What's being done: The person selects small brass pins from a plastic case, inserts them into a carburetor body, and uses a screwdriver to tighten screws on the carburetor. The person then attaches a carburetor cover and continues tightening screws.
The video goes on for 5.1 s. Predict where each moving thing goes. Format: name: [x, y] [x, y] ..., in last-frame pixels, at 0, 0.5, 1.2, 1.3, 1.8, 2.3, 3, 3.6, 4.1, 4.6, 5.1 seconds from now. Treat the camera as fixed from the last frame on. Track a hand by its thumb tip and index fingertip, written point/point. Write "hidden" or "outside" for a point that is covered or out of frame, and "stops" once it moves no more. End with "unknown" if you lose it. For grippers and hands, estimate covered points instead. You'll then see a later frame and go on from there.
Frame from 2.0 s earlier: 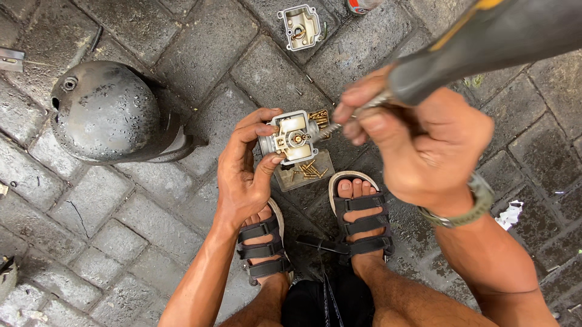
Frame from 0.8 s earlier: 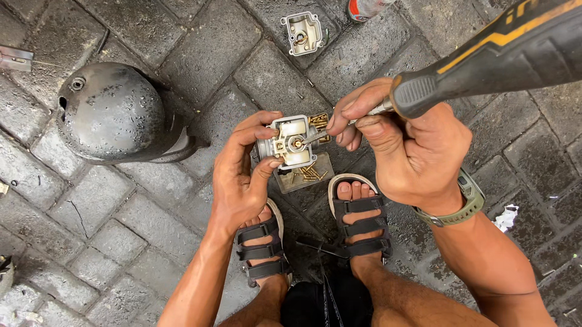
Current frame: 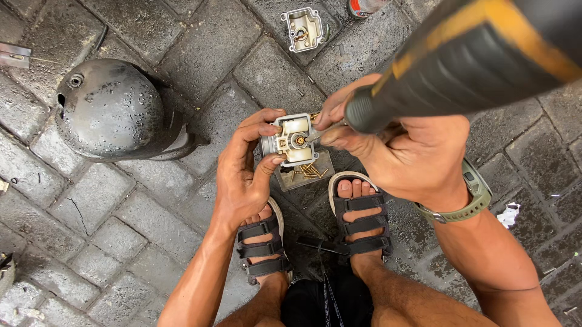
black and orange screwdriver: [427, 77] [429, 90] [439, 122] [436, 147] [429, 143] [429, 119] [433, 120] [432, 113] [413, 94] [413, 83] [428, 155]
left hand: [277, 154]/[275, 137] [278, 153]/[273, 136] [275, 155]/[272, 138] [274, 154]/[271, 137] [276, 156]/[271, 139] [277, 155]/[272, 139] [274, 154]/[269, 137] [276, 154]/[271, 137] [281, 153]/[276, 137] [278, 154]/[275, 135] [273, 167]/[274, 144]
right hand: [327, 140]/[340, 123] [344, 130]/[326, 103] [338, 151]/[324, 119] [334, 144]/[331, 151] [313, 158]/[333, 156] [332, 134]/[306, 145] [332, 142]/[307, 146] [313, 156]/[321, 117] [328, 141]/[319, 138] [318, 135]/[318, 135] [345, 163]/[355, 142]

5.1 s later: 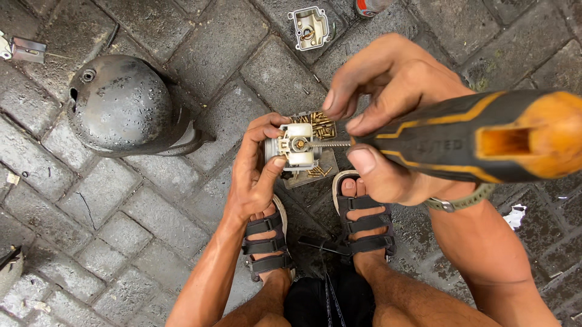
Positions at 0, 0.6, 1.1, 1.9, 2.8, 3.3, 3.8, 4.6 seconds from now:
silver carburetor body: [295, 146] [298, 162] [296, 160] [293, 161] [263, 144] [258, 138] [245, 129] [250, 131]
carburetor float bowl cover: [309, 28] [309, 28] [309, 28] [309, 28] [309, 28] [309, 28] [301, 29] [310, 111]
black and orange screwdriver: [432, 141] hidden hidden hidden [408, 59] [360, 59] [352, 56] [352, 56]
left hand: [279, 161]/[280, 139] [259, 159]/[281, 151] [257, 161]/[254, 159] [254, 154]/[248, 155] [223, 142]/[233, 123] [263, 161]/[235, 117] [262, 156]/[216, 114] [279, 152]/[225, 113]
right hand: [350, 152]/[361, 132] [368, 128]/[356, 110] [394, 73]/[379, 88] [364, 127]/[379, 146] [395, 73]/[407, 57] [353, 80]/[373, 50] [313, 59]/[314, 15] [327, 147]/[335, 78]

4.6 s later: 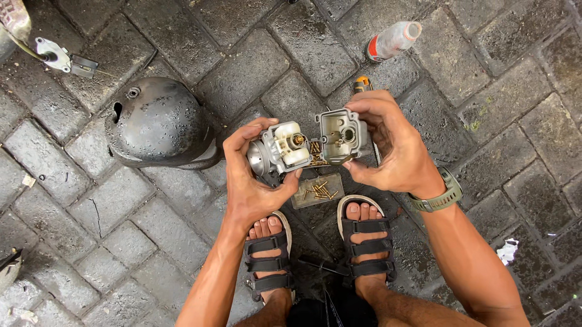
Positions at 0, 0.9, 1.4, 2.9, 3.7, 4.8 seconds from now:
silver carburetor body: [278, 150] [281, 152] [284, 151] [282, 149] [287, 146] [292, 144]
carburetor float bowl cover: [341, 135] [335, 146] [341, 149] [347, 149] [352, 148] [353, 145]
left hand: [302, 170]/[260, 133] [305, 177]/[259, 138] [303, 179]/[259, 131] [295, 177]/[256, 122] [300, 178]/[270, 118] [302, 177]/[288, 113]
right hand: [343, 168]/[356, 111] [335, 176]/[337, 119] [332, 179]/[333, 124] [335, 176]/[335, 122] [335, 176]/[333, 126] [332, 177]/[332, 121]

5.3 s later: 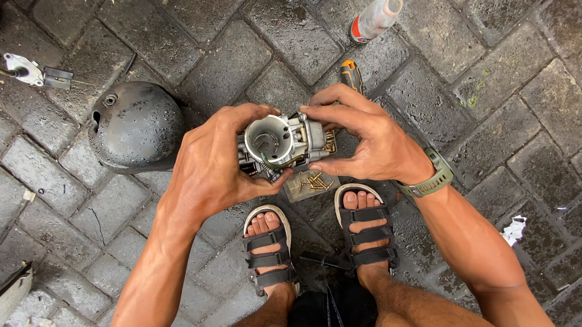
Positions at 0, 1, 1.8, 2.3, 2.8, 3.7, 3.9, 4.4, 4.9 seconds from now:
silver carburetor body: [271, 143] [264, 132] [266, 127] [266, 132] [257, 115] [259, 99] [259, 96] [256, 90] [252, 86]
carburetor float bowl cover: [314, 137] [313, 128] [316, 124] [312, 125] [312, 111] [305, 94] [302, 92] [303, 95] [296, 92]
left hand: [289, 170]/[260, 114] [291, 168]/[247, 104] [290, 153]/[260, 96] [291, 158]/[258, 102] [286, 166]/[242, 76] [235, 97]/[247, 71] [214, 84]/[244, 69] [267, 99]/[249, 75] [268, 93]/[220, 57]
right hand: [313, 172]/[303, 114] [312, 157]/[307, 102] [318, 150]/[306, 100] [316, 155]/[300, 100] [323, 123]/[302, 87] [296, 138]/[301, 70] [294, 134]/[296, 77] [308, 109]/[295, 80] [299, 107]/[305, 80]

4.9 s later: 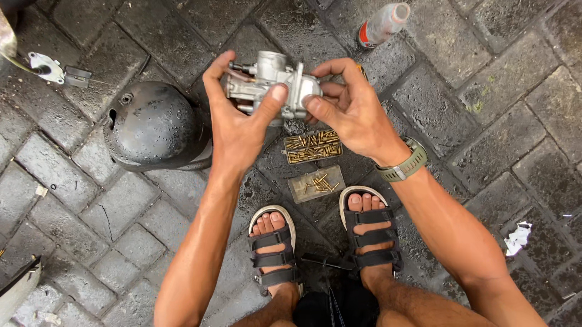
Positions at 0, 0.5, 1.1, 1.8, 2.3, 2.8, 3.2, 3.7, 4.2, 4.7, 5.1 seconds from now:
silver carburetor body: [265, 87] [257, 95] [258, 100] [264, 105] [264, 106] [249, 102] [259, 109] [270, 124] stops
carburetor float bowl cover: [306, 94] [290, 97] [285, 98] [297, 100] [296, 98] [277, 95] [283, 112] [284, 139] [284, 136] [281, 133] [282, 132]
black and orange screwdriver: [361, 71] [361, 71] [361, 71] [361, 71] [361, 71] [361, 71] [361, 71] [361, 71] [361, 71] [361, 71] [365, 99]
left hand: [280, 95]/[235, 60] [275, 105]/[247, 82] [256, 104]/[256, 99] [281, 108]/[251, 96] [280, 102]/[249, 98] [253, 102]/[245, 96] [256, 119]/[257, 104] [257, 137]/[274, 104] [258, 137]/[274, 109] [254, 135]/[273, 110] [255, 132]/[277, 118]
right hand: [309, 108]/[315, 83] [332, 104]/[328, 101] [329, 113]/[332, 111] [302, 127]/[294, 132] [296, 124]/[289, 124] [324, 108]/[324, 104] [318, 113]/[319, 109] [308, 114]/[305, 113] [314, 120]/[302, 124] [387, 99]/[388, 95] [368, 125]/[375, 122]

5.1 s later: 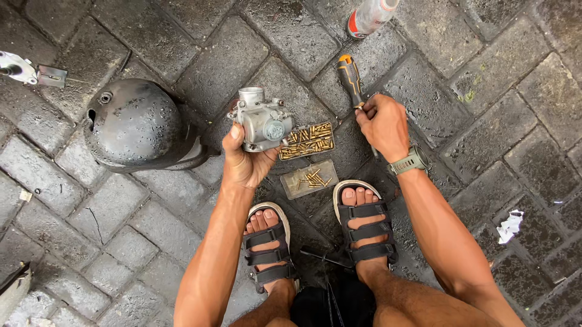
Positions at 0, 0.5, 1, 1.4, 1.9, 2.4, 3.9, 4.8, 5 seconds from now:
silver carburetor body: [256, 117] [263, 119] [259, 119] [253, 107] [224, 95] [205, 96] [267, 125] [265, 130] [269, 133]
carburetor float bowl cover: [269, 127] [277, 130] [276, 134] [271, 121] [240, 107] [218, 104] [275, 138] [273, 141] [277, 143]
black and orange screwdriver: [354, 91] [318, 87] [287, 92] [292, 112] [272, 109] [257, 108] [324, 96] [311, 97] [310, 101]
left hand: [241, 129]/[264, 112] [249, 130]/[275, 100] [248, 140]/[260, 84] [244, 136]/[246, 75] [201, 113]/[220, 65] [183, 115]/[209, 67] [247, 144]/[276, 100] [243, 148]/[272, 108] [247, 148]/[276, 111]
right hand: [359, 117]/[366, 114] [344, 113]/[337, 108] [319, 118]/[314, 116] [307, 129]/[304, 124] [323, 148]/[310, 148] [363, 130]/[362, 124] [362, 71]/[343, 43] [343, 72]/[330, 70] [334, 80]/[318, 87]

